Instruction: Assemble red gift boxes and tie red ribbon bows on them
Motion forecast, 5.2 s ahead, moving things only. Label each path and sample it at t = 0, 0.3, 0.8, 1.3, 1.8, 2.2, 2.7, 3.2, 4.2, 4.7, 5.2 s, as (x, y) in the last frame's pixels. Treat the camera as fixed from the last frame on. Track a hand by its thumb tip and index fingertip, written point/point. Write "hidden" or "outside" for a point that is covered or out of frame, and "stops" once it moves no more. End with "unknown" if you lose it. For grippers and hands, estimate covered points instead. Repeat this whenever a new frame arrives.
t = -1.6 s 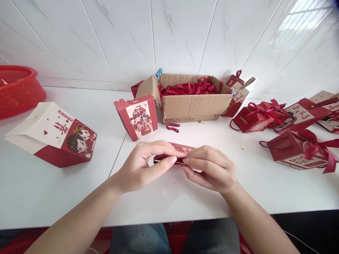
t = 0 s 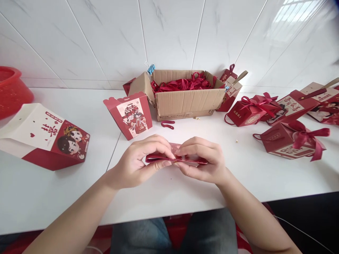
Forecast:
dark red gift box with gold lettering: (175, 157) (176, 157) (175, 155) (175, 158) (175, 159) (175, 159) (177, 158) (187, 147) (245, 111) stops
red gift box with bride and groom panel: (131, 116) (131, 116) (131, 116) (131, 116) (131, 116) (131, 116) (131, 116) (131, 116) (131, 116) (131, 116) (135, 122)
left hand: (170, 161)/(175, 162) (170, 162)/(175, 163) (171, 160)/(175, 161) (172, 159)/(180, 154) (167, 151)/(172, 146) (174, 141)/(177, 140) (182, 134)/(183, 111) (172, 155)/(171, 134) (168, 131)/(171, 124) (144, 122)/(123, 104) (127, 117)/(123, 115)
right hand: (177, 165)/(176, 157) (177, 165)/(177, 157) (177, 164)/(180, 161) (178, 162)/(181, 159) (177, 151)/(180, 150) (176, 149)/(180, 146) (183, 143)/(185, 144) (196, 133)/(195, 132) (229, 107)/(253, 96) (196, 120)/(193, 118) (199, 119)/(195, 120)

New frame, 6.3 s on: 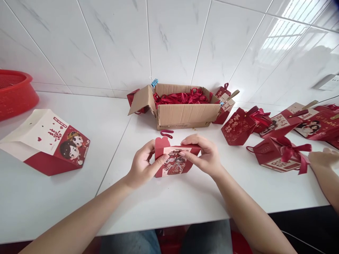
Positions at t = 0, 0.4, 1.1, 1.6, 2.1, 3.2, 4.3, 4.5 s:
red gift box with bride and groom panel: (175, 158) (175, 160) (176, 159) (175, 160) (172, 160) (173, 160) (169, 161) (171, 165)
left hand: (168, 155)/(166, 152) (167, 157)/(160, 141) (162, 150)/(166, 145) (161, 150)/(164, 149) (165, 154)/(168, 150) (164, 155)/(166, 150) (162, 155)/(165, 152) (164, 159)/(168, 156)
right hand: (181, 154)/(181, 146) (181, 154)/(183, 151) (182, 151)/(182, 147) (181, 153)/(183, 146) (177, 153)/(181, 147) (201, 132)/(200, 132) (199, 135)/(198, 135) (190, 140)/(189, 141)

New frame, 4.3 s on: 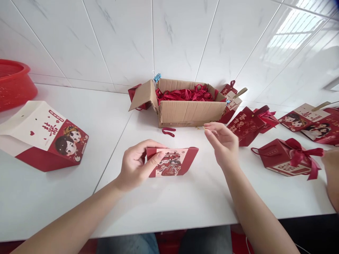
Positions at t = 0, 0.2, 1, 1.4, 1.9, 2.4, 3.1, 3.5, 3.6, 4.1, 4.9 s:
red gift box with bride and groom panel: (171, 162) (173, 166) (172, 164) (170, 167) (171, 167) (170, 167) (158, 183) (157, 179) (157, 178) (166, 178) (169, 176)
short red handle strap: (168, 131) (168, 131) (211, 99) (164, 150) (162, 148) (160, 151) (161, 197) (161, 189) (161, 184) (169, 142) (185, 153)
left hand: (163, 154)/(166, 152) (166, 159)/(170, 157) (165, 157)/(168, 154) (166, 157)/(168, 152) (165, 160)/(168, 154) (152, 152)/(164, 143) (161, 177)/(166, 175) (161, 170)/(165, 171) (160, 167)/(165, 168) (158, 150)/(161, 153) (172, 153)/(172, 158)
right hand: (204, 135)/(203, 134) (192, 139)/(191, 140) (214, 119)/(214, 116) (181, 162)/(179, 163) (180, 158)/(186, 160) (180, 161)/(178, 161) (176, 181)/(174, 187) (174, 179)/(170, 176) (174, 177)/(169, 173) (180, 155)/(181, 157) (172, 167)/(174, 164)

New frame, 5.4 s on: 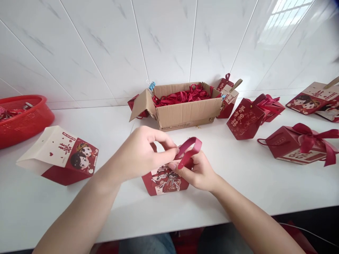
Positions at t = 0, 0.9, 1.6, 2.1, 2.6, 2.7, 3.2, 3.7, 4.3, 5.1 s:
red gift box with bride and groom panel: (167, 176) (164, 178) (176, 174) (177, 172) (176, 167) (175, 167) (175, 168) (175, 169) (176, 168) (178, 165)
short red handle strap: (189, 150) (178, 154) (190, 146) (192, 143) (195, 143) (194, 145) (195, 146) (194, 148) (195, 148) (192, 143)
left hand: (172, 150)/(175, 156) (164, 157)/(166, 165) (177, 155)/(184, 151) (179, 152)/(184, 148) (178, 148)/(182, 147) (178, 148)/(183, 147) (179, 149)/(183, 148) (178, 153)/(178, 151) (177, 151)/(179, 149) (181, 145)/(182, 146)
right hand: (172, 166)/(174, 167) (174, 161)/(174, 157) (183, 149)/(183, 149) (187, 141)/(186, 147) (197, 149)/(193, 146) (191, 152)/(198, 154) (185, 149)/(202, 153) (184, 150)/(201, 154) (184, 151)/(191, 153) (187, 145)/(186, 148)

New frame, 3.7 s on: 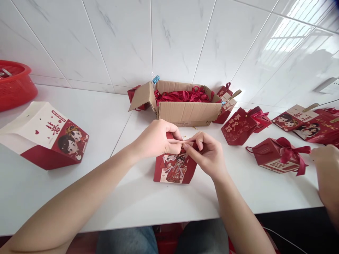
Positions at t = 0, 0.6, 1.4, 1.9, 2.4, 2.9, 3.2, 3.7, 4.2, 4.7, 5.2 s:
red gift box with bride and groom panel: (175, 163) (176, 163) (178, 160) stops
short red handle strap: (195, 145) (197, 145) (194, 140) (196, 140) (196, 135) (199, 135) (199, 135) (197, 137) (198, 137) (200, 133) (196, 135)
left hand: (179, 148)/(179, 147) (179, 146)/(180, 145) (184, 141)/(183, 142) (185, 139)/(187, 143) (185, 139)/(186, 141) (188, 138)/(186, 142) (188, 139)/(186, 141) (187, 139)/(187, 141) (187, 140)/(188, 141) stops
right hand: (186, 146)/(202, 152) (186, 147)/(192, 149) (189, 142)/(188, 144) (189, 142)/(188, 145) (193, 144)/(189, 144) (201, 149)/(197, 150) (203, 151)/(197, 147) (194, 141)/(193, 143) (196, 140)/(196, 141) (203, 134)/(203, 134) (192, 150)/(193, 152)

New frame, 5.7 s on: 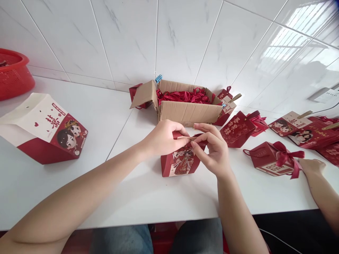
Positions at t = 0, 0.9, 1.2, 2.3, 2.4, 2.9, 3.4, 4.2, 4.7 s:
left hand: (191, 140)/(191, 142) (189, 139)/(189, 143) (188, 140)/(189, 143) (185, 143)/(186, 143) (185, 143)/(186, 143) (187, 144)/(186, 144) (190, 149)/(188, 149) (190, 145)/(186, 146) (193, 145)/(188, 144)
right hand: (194, 144)/(195, 146) (193, 142)/(194, 144) (193, 144)/(193, 146) (197, 141)/(198, 138) (196, 141)/(198, 138) (196, 142)/(202, 129) (195, 140)/(206, 134) (189, 150)/(195, 133) (195, 142)/(196, 133)

